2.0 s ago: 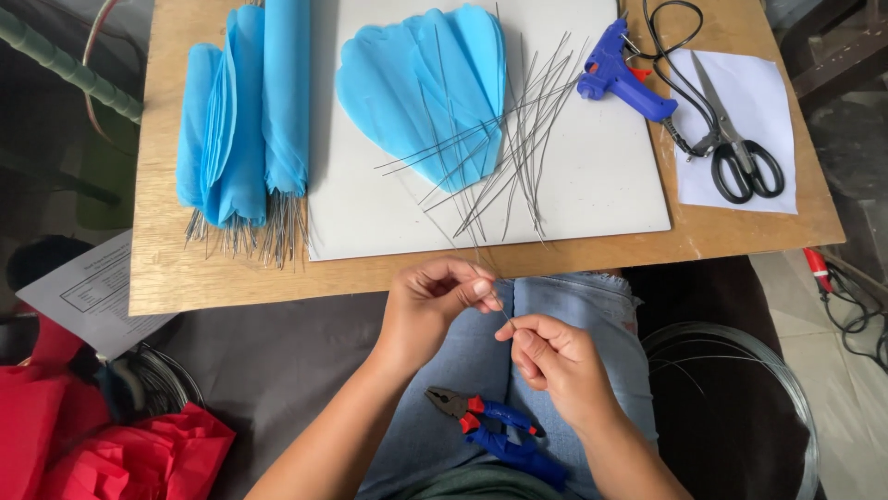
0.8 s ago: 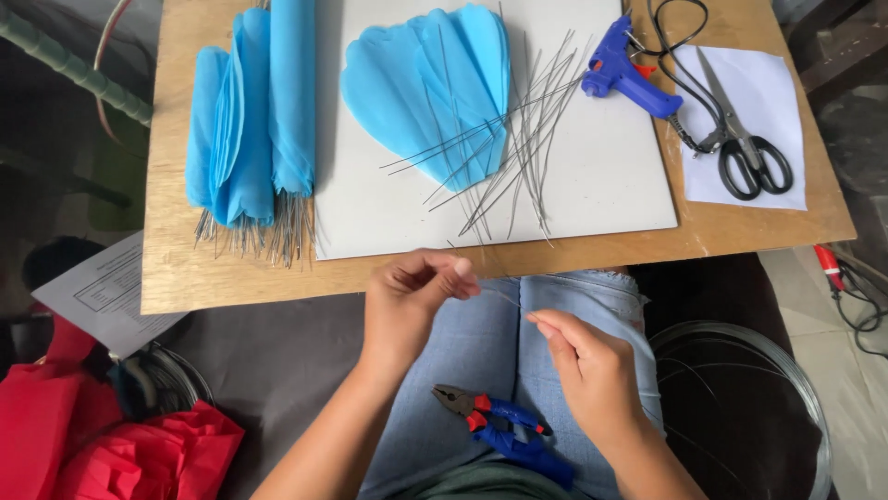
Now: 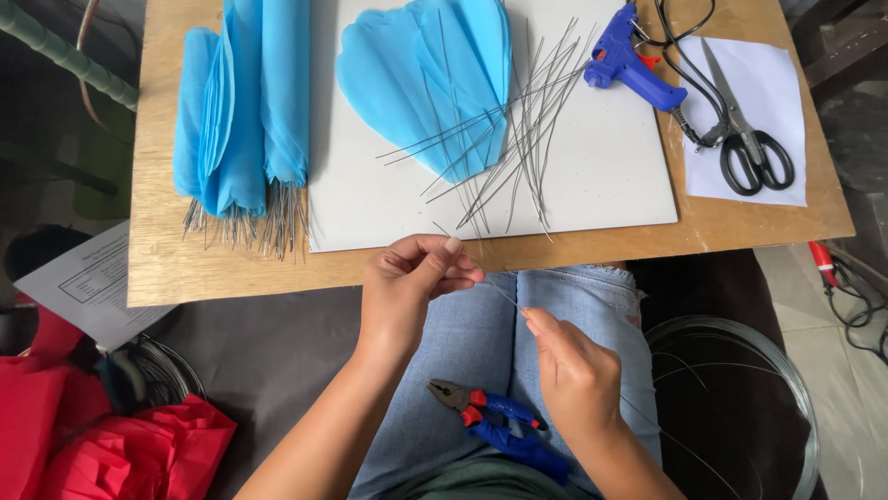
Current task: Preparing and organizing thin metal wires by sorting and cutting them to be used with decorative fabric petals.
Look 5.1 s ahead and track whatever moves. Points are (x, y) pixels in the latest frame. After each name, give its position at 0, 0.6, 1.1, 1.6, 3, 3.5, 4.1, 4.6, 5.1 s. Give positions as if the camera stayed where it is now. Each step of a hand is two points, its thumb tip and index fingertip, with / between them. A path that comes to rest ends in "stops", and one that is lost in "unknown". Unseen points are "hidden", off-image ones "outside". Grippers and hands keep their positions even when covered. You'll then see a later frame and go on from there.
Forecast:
long wire strand from the coil: (502, 294) (509, 293) (513, 301) (460, 261) (499, 278) (513, 291) (468, 270) (479, 276) (498, 276)
left hand: (453, 243)/(461, 254) (473, 251)/(479, 262) (509, 290)/(498, 278) (432, 218)/(425, 200) (494, 263)/(487, 258) (499, 260)/(494, 251) (453, 240)/(449, 231) (435, 230)/(441, 235) (474, 239)/(482, 218)
right hand: (539, 325)/(527, 314) (548, 322)/(530, 307) (529, 322)/(507, 321) (529, 346)/(507, 346) (535, 322)/(513, 288) (535, 319)/(512, 311) (553, 368)/(532, 366) (549, 337)/(530, 344) (532, 322)/(506, 296)

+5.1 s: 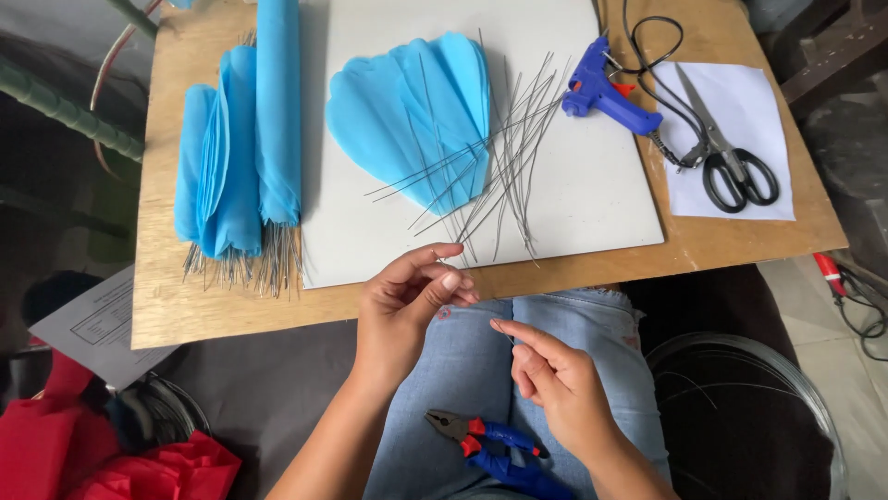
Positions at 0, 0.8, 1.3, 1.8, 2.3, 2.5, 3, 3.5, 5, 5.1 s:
long wire strand from the coil: (480, 308) (466, 306) (469, 309) (484, 313) (493, 318) (476, 307) (501, 333) (503, 331) (617, 218) (619, 218)
left hand: (451, 275)/(459, 253) (427, 256)/(434, 231) (411, 253)/(442, 254) (473, 289)/(488, 299) (484, 300)/(488, 291) (470, 289)/(472, 282) (482, 299)/(486, 287) (500, 307)/(505, 300) (437, 117)/(417, 135) (433, 111)/(418, 120)
right hand: (519, 352)/(493, 326) (515, 358)/(493, 337) (524, 353)/(504, 346) (521, 351)/(504, 350) (533, 351)/(513, 350) (536, 355)/(514, 351) (543, 382)/(517, 352) (540, 373)/(517, 344) (659, 326)/(642, 302) (660, 326)/(642, 301)

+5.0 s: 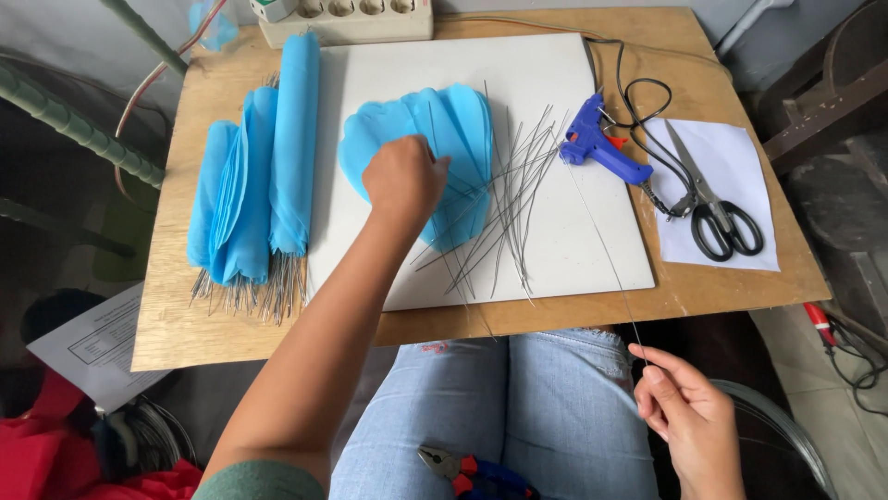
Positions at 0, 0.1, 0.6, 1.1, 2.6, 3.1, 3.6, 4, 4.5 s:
long wire strand from the coil: (610, 264) (612, 264) (613, 272) (559, 308) (521, 379) (520, 373) (506, 358) (513, 375) (514, 368)
cut length of thin wire: (450, 215) (449, 216) (434, 147) (501, 265) (448, 276) (449, 244) (447, 275) (471, 313) (484, 312)
left hand: (444, 161)/(424, 176) (440, 155)/(426, 163) (440, 115)/(432, 135) (497, 248)/(495, 256) (509, 350)/(503, 349) (502, 342)/(498, 340) (473, 318)/(472, 316) (479, 326)/(478, 322) (493, 330)/(492, 330)
right hand: (650, 370)/(634, 346) (651, 370)/(634, 345) (643, 362)/(624, 360) (564, 402)/(579, 400) (532, 401)/(541, 401) (539, 405)/(547, 389) (543, 411)/(544, 399) (554, 404)/(552, 395) (533, 415)/(534, 403)

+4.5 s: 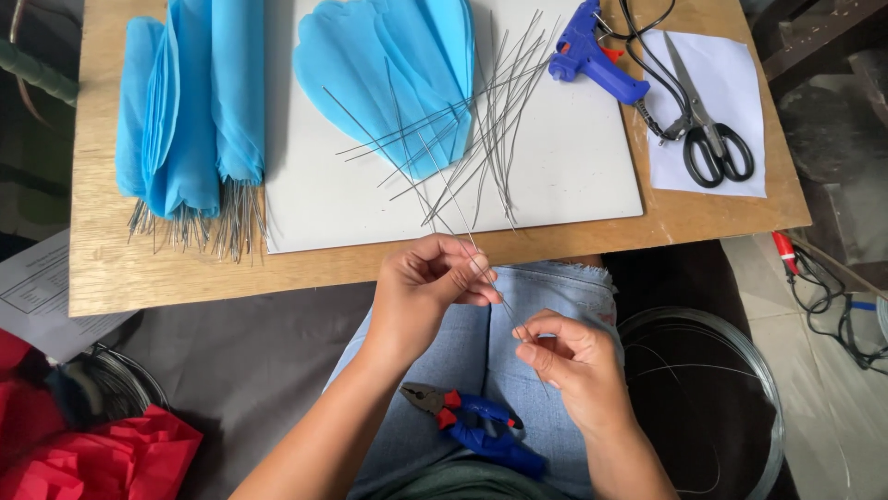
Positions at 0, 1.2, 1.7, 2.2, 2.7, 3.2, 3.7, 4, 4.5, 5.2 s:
long wire strand from the coil: (502, 303) (522, 273) (495, 295) (485, 303) (482, 312) (498, 317) (529, 293) (515, 269) (515, 276) (512, 277)
cut length of thin wire: (472, 243) (473, 240) (459, 239) (444, 234) (446, 249) (472, 278) (486, 244) (487, 229) (507, 257) (503, 250)
left hand: (482, 261)/(480, 262) (482, 260)/(480, 259) (474, 265)/(476, 254) (452, 253)/(456, 243) (436, 248)/(442, 228) (465, 271)/(472, 258) (499, 261)/(509, 249) (496, 247)/(508, 234) (492, 249)/(503, 233) (493, 250)/(508, 242)
right hand: (520, 349)/(521, 338) (543, 321)/(533, 316) (528, 337)/(517, 336) (530, 364)/(519, 361) (538, 386)/(527, 387) (560, 397)/(550, 374) (476, 159)/(411, 147) (485, 155)/(447, 154) (518, 208)/(485, 222) (509, 232)/(479, 231)

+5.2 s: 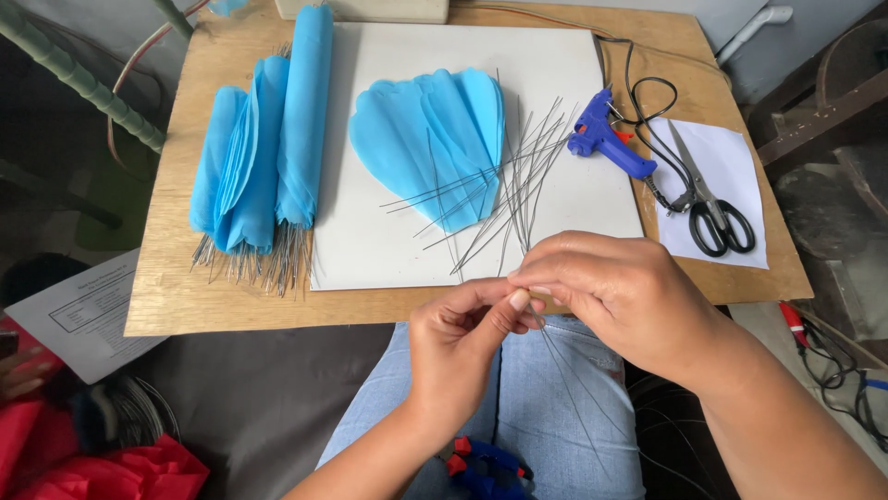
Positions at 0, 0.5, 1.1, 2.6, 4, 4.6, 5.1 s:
long wire strand from the coil: (538, 322) (515, 304) (521, 311) (537, 330) (533, 324) (533, 338) (474, 283)
cut length of thin wire: (531, 299) (506, 284) (511, 291) (530, 270) (518, 279) (474, 277) (405, 219)
left hand: (522, 298)/(534, 293) (490, 276)/(497, 265) (499, 285)/(505, 276) (541, 339)/(541, 332) (531, 323)/(528, 311) (530, 328)/(528, 327) (500, 301)/(499, 299)
right hand: (537, 283)/(513, 281) (541, 281)/(530, 274) (531, 331)/(527, 325) (536, 307)/(525, 298) (537, 333)/(529, 324) (533, 311)/(525, 301) (519, 334)/(517, 331)

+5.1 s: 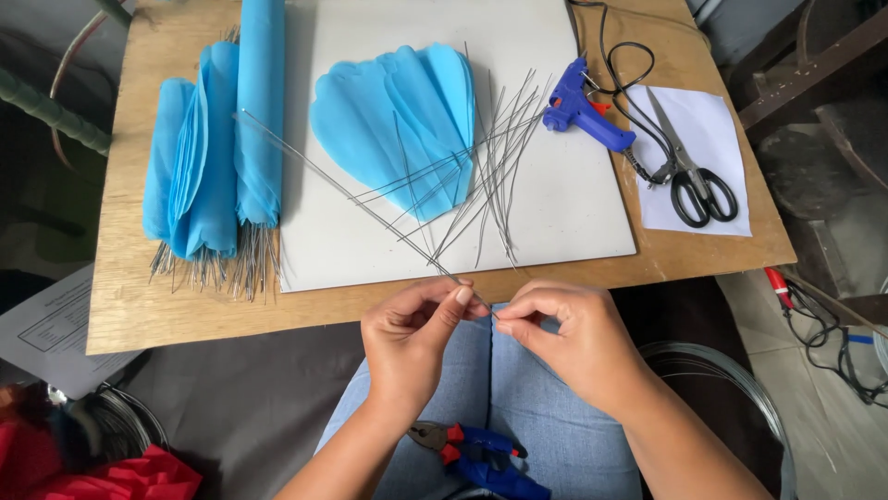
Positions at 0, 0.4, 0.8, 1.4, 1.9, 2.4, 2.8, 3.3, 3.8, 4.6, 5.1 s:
blue and red pliers: (475, 456) (475, 456) (475, 456) (475, 456) (471, 441) (495, 451) (565, 434) (589, 439) (591, 442) (567, 422) (568, 420)
long wire strand from the coil: (447, 274) (409, 267) (351, 370) (368, 393) (336, 393) (488, 364) (539, 394) (561, 410) (567, 416) (580, 431) (581, 442)
cut length of thin wire: (368, 211) (339, 229) (336, 402) (358, 405) (330, 397) (342, 417) (388, 432) (412, 433) (411, 442) (403, 458) (403, 466)
left hand: (474, 291)/(474, 288) (440, 285)/(441, 278) (508, 393)/(499, 362) (487, 363)/(493, 376) (459, 348)/(461, 356) (472, 374)/(480, 373) (524, 398)/(534, 409) (556, 414)/(564, 405) (555, 423)/(571, 408) (545, 447)/(568, 431) (565, 446)/(571, 441)
right hand: (497, 322)/(494, 320) (512, 331)/(508, 328) (521, 357)/(526, 365) (527, 359)/(524, 354) (483, 472)/(498, 452) (493, 460)/(492, 451) (550, 436)/(540, 409) (569, 439)/(563, 415) (572, 441)/(563, 416) (558, 420)/(545, 401) (581, 419)/(547, 403)

